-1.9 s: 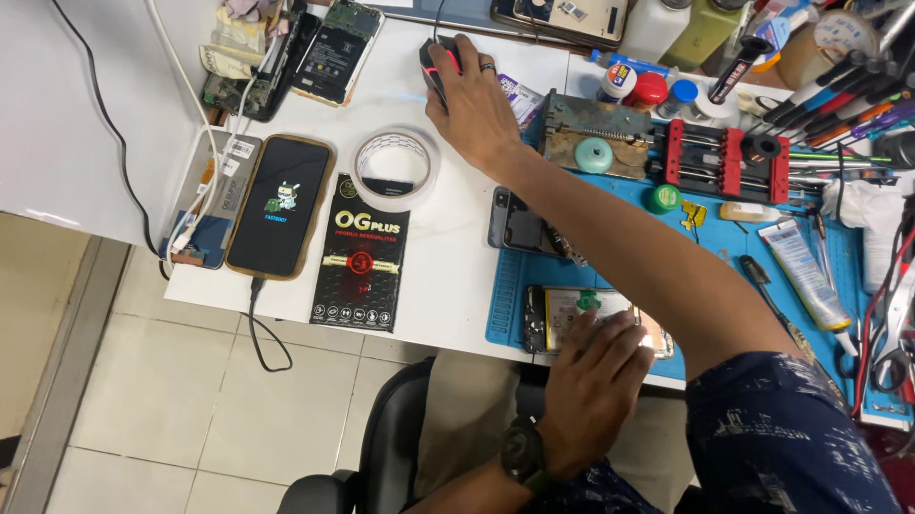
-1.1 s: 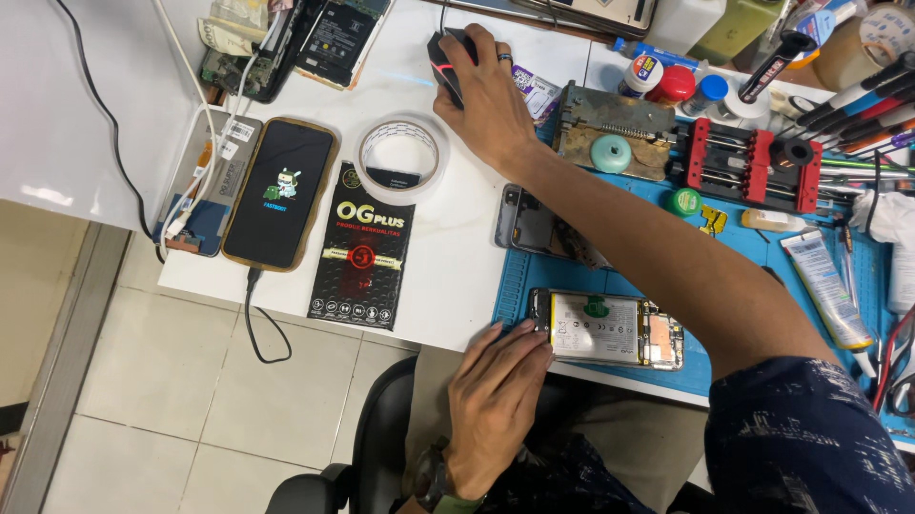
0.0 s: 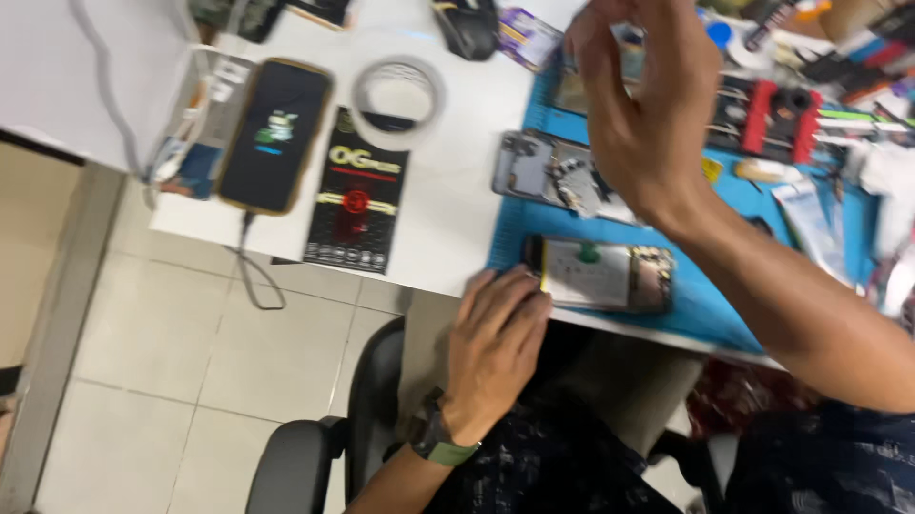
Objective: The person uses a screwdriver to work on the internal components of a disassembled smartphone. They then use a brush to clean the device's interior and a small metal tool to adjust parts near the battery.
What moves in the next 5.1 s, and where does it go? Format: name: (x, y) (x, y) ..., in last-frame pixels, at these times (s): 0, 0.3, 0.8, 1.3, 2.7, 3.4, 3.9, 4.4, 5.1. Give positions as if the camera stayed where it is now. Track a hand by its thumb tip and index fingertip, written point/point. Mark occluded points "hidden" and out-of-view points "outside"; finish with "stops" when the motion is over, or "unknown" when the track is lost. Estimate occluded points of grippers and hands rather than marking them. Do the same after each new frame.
opened smartphone with exposed battery: (598, 276) (604, 269) (606, 267) (635, 261) (823, 505) (750, 448) (747, 431) (719, 406) (611, 282)
left hand: (543, 302)/(546, 299) (621, 307)/(623, 296) (644, 302)/(649, 247) (658, 282)/(633, 246) outside/(826, 494) (858, 450)/(794, 375) (851, 427)/(799, 361) (799, 387)/(754, 338) (649, 278)/(622, 221)
right hand: (599, 22)/outside (726, 305)/(727, 290) (650, 304)/(652, 299) (717, 308)/(722, 297) (854, 493)/(898, 479) (835, 438)/(830, 427) (829, 423)/(823, 412) (792, 392)/(790, 381) (705, 295)/(697, 293)

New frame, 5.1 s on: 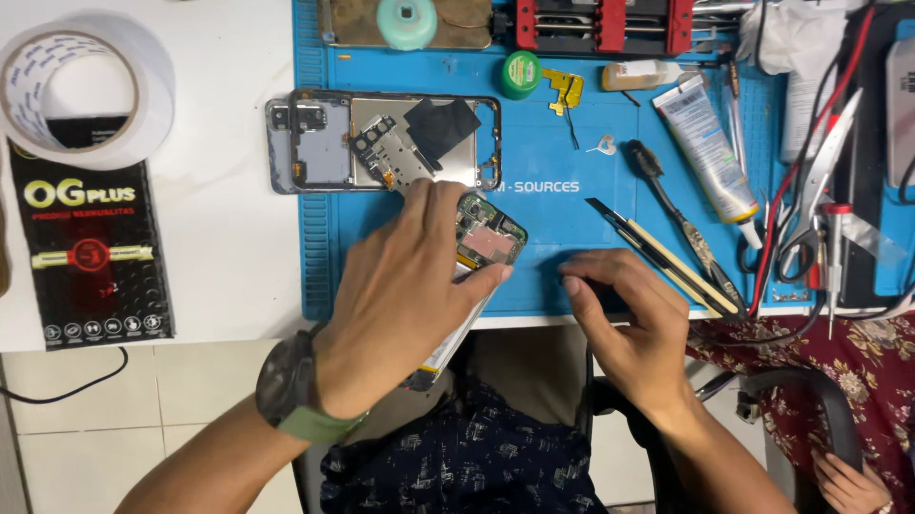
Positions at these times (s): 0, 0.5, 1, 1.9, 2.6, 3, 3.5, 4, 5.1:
opened smartphone with exposed battery: (457, 286) (469, 257) (455, 272) (474, 273) (462, 264) (453, 264) stops
cream-handled utility knife: (665, 258) (665, 258) (613, 231) (610, 332) (622, 329) (613, 317) (620, 319) (618, 318) (618, 307)
left hand: (505, 269)/(458, 202) (520, 279)/(490, 228) (487, 314)/(457, 257) (551, 284)/(551, 281) (525, 289)/(508, 265) (516, 272)/(498, 250) stops
right hand: (571, 283)/(566, 277) (624, 256)/(626, 245) (616, 229)/(618, 205) (612, 328)/(615, 301) (587, 307)/(571, 285) (555, 281)/(563, 275) (559, 280)/(569, 276) (551, 275)/(559, 273) (543, 272)/(549, 265)

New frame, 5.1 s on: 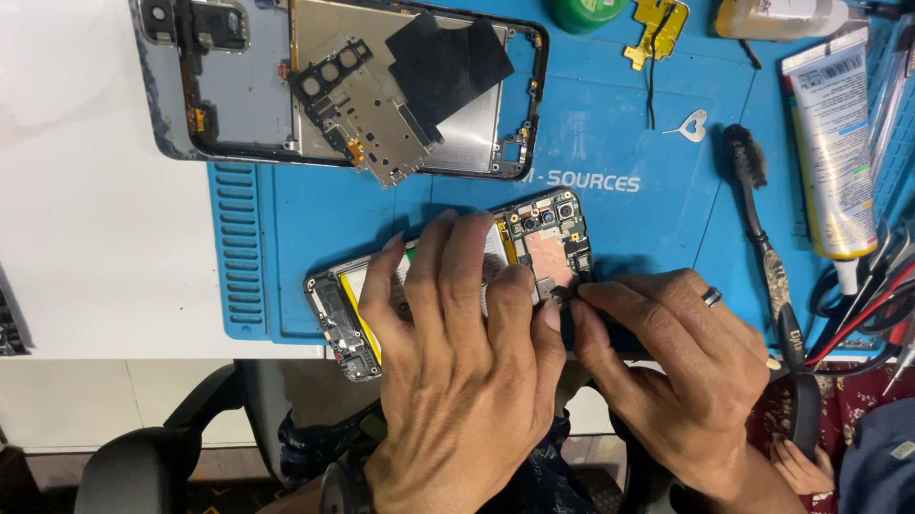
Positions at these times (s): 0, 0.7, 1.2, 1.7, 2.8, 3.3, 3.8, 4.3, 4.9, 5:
left hand: (544, 304)/(516, 267) (541, 302)/(519, 267) (542, 311)/(513, 270) (538, 305)/(517, 270) (532, 308)/(515, 273) (530, 301)/(516, 271) (526, 307)/(513, 269) (525, 306)/(517, 268) (523, 314)/(524, 268) (524, 317)/(526, 272)

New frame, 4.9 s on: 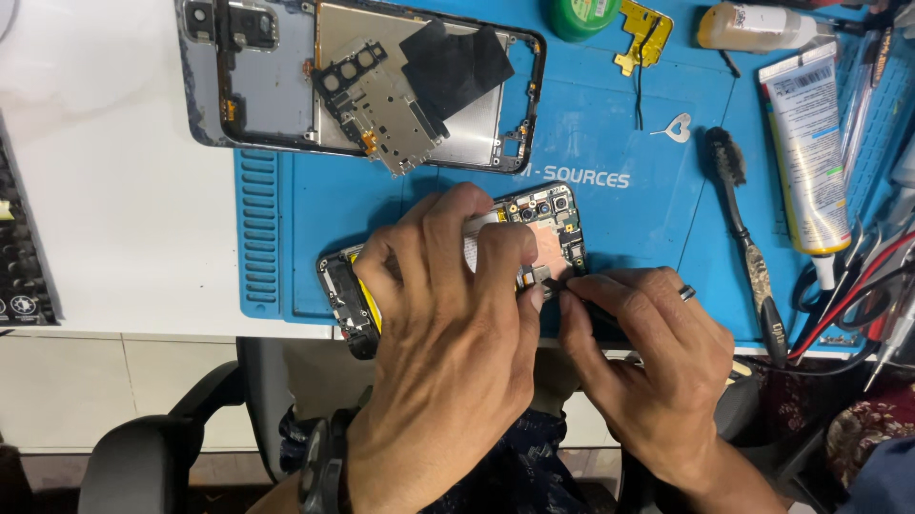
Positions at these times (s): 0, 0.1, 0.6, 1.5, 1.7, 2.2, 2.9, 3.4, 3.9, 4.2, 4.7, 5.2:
cream-handled utility knife: (636, 326) (640, 324) (637, 322) (719, 271) (725, 265) (743, 306) (743, 306) (753, 250) (791, 278) (773, 292) stops
black toothbrush: (746, 243) (746, 243) (746, 243) (746, 243) (746, 243) (746, 243) (746, 243) (746, 243) (822, 234) (829, 272) stops
black-handled scissors: (848, 288) (848, 288) (848, 288) (848, 288) (848, 288) (848, 288) (848, 288) (848, 288) (848, 288) outside outside outside
silver screwdriver with red cap: hidden hidden hidden outside outside outside outside (897, 170) stops
left hand: (520, 297)/(522, 252) (521, 301)/(524, 255) (525, 294)/(519, 255) (549, 294)/(559, 276) (567, 298)/(571, 295) (557, 345)/(544, 308) (620, 398)/(617, 371) (732, 375)/(768, 303) (788, 352)/(824, 277) (751, 425)/(784, 363) (458, 497)/(461, 474) (442, 473)/(445, 458)
right hand: (568, 291)/(575, 283) (570, 291)/(574, 285) (568, 292)/(577, 284) (681, 248)/(691, 217) (737, 292)/(741, 259) outside outside (780, 343)/(777, 312) (841, 346)/(831, 308) (906, 299)/outside outside outside

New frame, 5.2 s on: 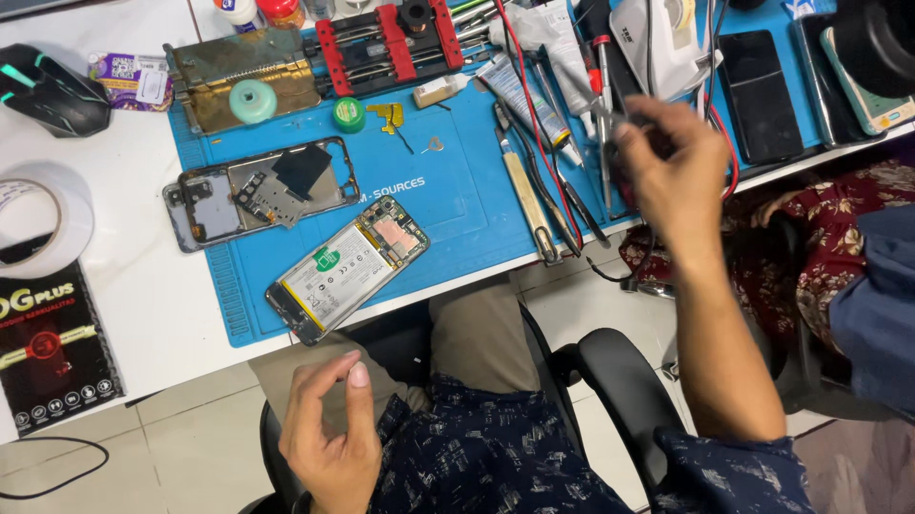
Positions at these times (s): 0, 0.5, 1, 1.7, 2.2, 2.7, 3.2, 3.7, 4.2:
cream-handled utility knife: (526, 197) (526, 197) (526, 197) (526, 197) (518, 176) (515, 178) (508, 178) (501, 182) (512, 176)
T-7000 glue tube: (525, 103) (525, 103) (525, 103) (525, 103) (525, 103) (525, 103) (496, 77) (599, 66) (554, 100)
black-handled scissors: (629, 121) (563, 133) (575, 166) stops
left hand: (357, 369)/(357, 360) (379, 350)/(380, 344) (385, 338)/(384, 331) (555, 281)/(542, 236) (555, 239)/(540, 187) (531, 243)/(532, 208) (541, 265)/(540, 232) (529, 264)/(531, 232) (536, 267)/(539, 235)
right hand: (620, 126)/(626, 100) (587, 158)/(556, 127) (651, 130)/(633, 86) (600, 250)/(614, 227) (568, 215)/(567, 203) (614, 196)/(612, 191) (510, 123)/(536, 94) (636, 64)/(634, 72) (608, 100)/(609, 92)

